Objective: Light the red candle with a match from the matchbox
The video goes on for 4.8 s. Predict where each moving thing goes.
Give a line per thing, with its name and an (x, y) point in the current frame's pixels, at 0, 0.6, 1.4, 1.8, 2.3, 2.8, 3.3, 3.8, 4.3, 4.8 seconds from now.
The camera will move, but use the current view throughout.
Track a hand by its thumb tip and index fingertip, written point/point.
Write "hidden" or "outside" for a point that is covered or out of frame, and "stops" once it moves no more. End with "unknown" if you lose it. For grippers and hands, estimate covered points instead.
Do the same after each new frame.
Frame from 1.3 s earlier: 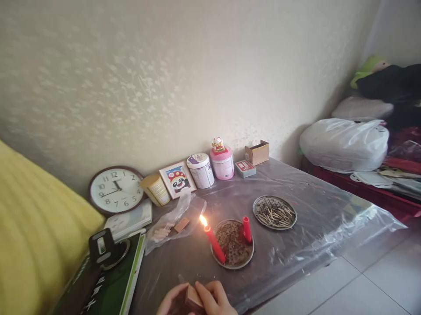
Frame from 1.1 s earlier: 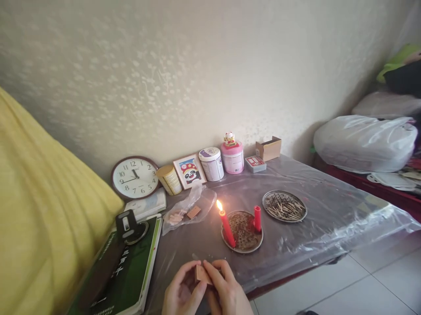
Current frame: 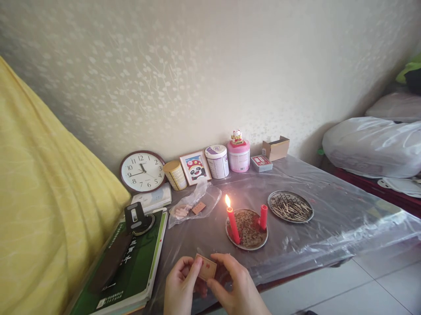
brown matchbox: (206, 267) (207, 269) (207, 266) (206, 262) (203, 262) (192, 266) (195, 267) (198, 269) (198, 269) (191, 263)
left hand: (201, 258)/(198, 268) (204, 260)/(201, 269) (204, 258)/(202, 267) (202, 260)/(198, 253) (198, 261)/(196, 246) (192, 256)/(190, 253) (202, 259)/(198, 254) (207, 261)/(202, 255) (206, 261)/(202, 256) (195, 255)/(193, 254)
right hand: (213, 284)/(207, 261) (220, 286)/(208, 262) (217, 278)/(211, 257) (223, 272)/(213, 260) (218, 271)/(214, 250) (218, 277)/(212, 255) (222, 267)/(214, 265) (223, 267)/(216, 268) (224, 264)/(218, 269) (229, 252)/(225, 257)

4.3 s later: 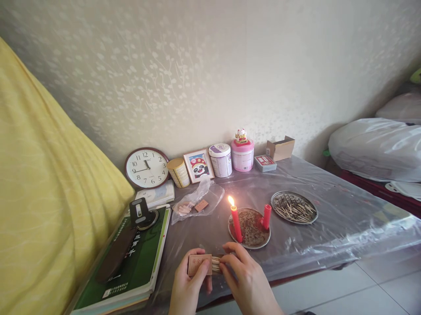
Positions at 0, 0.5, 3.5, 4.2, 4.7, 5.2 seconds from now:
brown matchbox: (201, 265) (194, 259) (203, 259) (209, 261) (217, 260) (218, 263)
wooden match: hidden (221, 250) (225, 265) (226, 261) (226, 254) (225, 254)
left hand: (209, 258)/(205, 253) (198, 252)/(196, 251) (197, 267)/(199, 246) (202, 263)/(204, 252) (211, 271)/(212, 249) (213, 275)/(218, 258)
right hand: (227, 262)/(220, 266) (232, 250)/(228, 254) (226, 269)/(223, 274) (224, 264)/(221, 273) (225, 255)/(221, 266) (224, 256)/(220, 267)

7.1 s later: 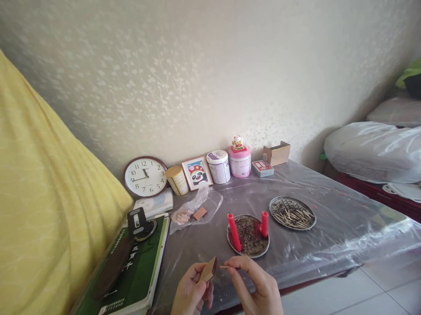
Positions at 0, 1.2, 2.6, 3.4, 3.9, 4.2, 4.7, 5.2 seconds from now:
brown matchbox: (209, 270) (174, 255) stops
wooden match: (224, 267) (228, 254) (226, 257) stops
left hand: (202, 280)/(211, 270) (168, 259)/(177, 250) (169, 256)/(178, 248) stops
right hand: (231, 270)/(228, 268) (237, 250)/(233, 259) (233, 256)/(227, 257) (233, 256)/(227, 256) (233, 257)/(226, 257) (233, 258)/(227, 257) (233, 259)/(226, 259) (232, 258)/(227, 260)

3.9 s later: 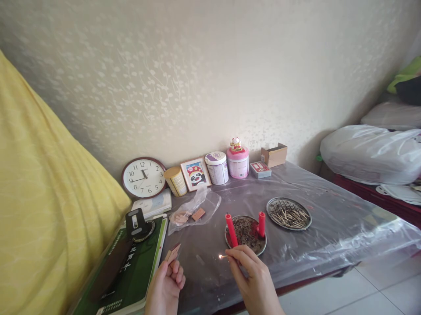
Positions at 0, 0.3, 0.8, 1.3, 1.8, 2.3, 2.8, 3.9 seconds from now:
wooden match: (224, 256) (224, 257) (224, 257) (223, 258) (224, 258) (223, 251) (221, 233) (234, 214)
right hand: (231, 257)/(224, 256) (231, 257)/(224, 256) (230, 258)/(224, 259) (230, 257)/(225, 260) (230, 256)/(226, 260) (230, 248)/(226, 254) (233, 232)/(230, 235) (242, 215)/(240, 218)

